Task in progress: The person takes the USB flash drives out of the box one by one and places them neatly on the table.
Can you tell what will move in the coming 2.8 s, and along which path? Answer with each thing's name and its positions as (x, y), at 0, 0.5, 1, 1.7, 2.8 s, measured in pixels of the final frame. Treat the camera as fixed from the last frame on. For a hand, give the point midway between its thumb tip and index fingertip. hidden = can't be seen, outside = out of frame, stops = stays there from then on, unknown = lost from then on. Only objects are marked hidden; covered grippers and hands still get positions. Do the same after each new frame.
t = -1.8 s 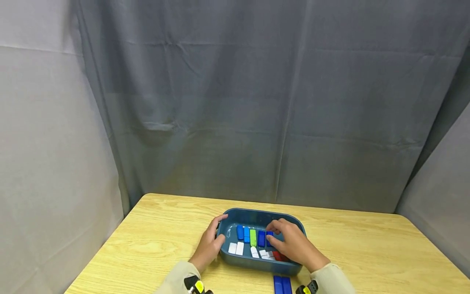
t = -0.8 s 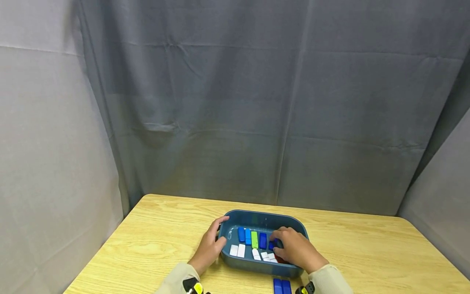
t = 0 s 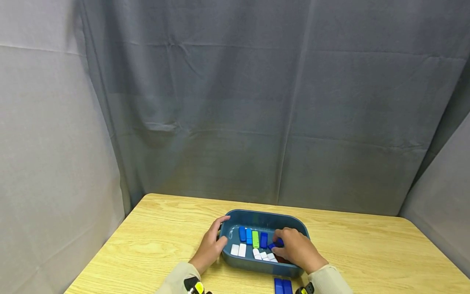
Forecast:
dark blue USB flash drive: (275, 244) (276, 245) (277, 243) (272, 232) (271, 283)
left hand: (234, 224) (234, 224) (234, 224) (232, 218) (227, 214)
right hand: (279, 244) (278, 244) (279, 242) (275, 230) (271, 285)

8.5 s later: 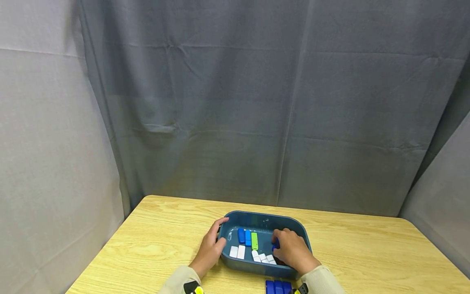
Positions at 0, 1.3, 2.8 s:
dark blue USB flash drive: (275, 245) (263, 239) (260, 289)
left hand: (234, 226) (230, 218) (228, 214)
right hand: (279, 244) (267, 238) (261, 291)

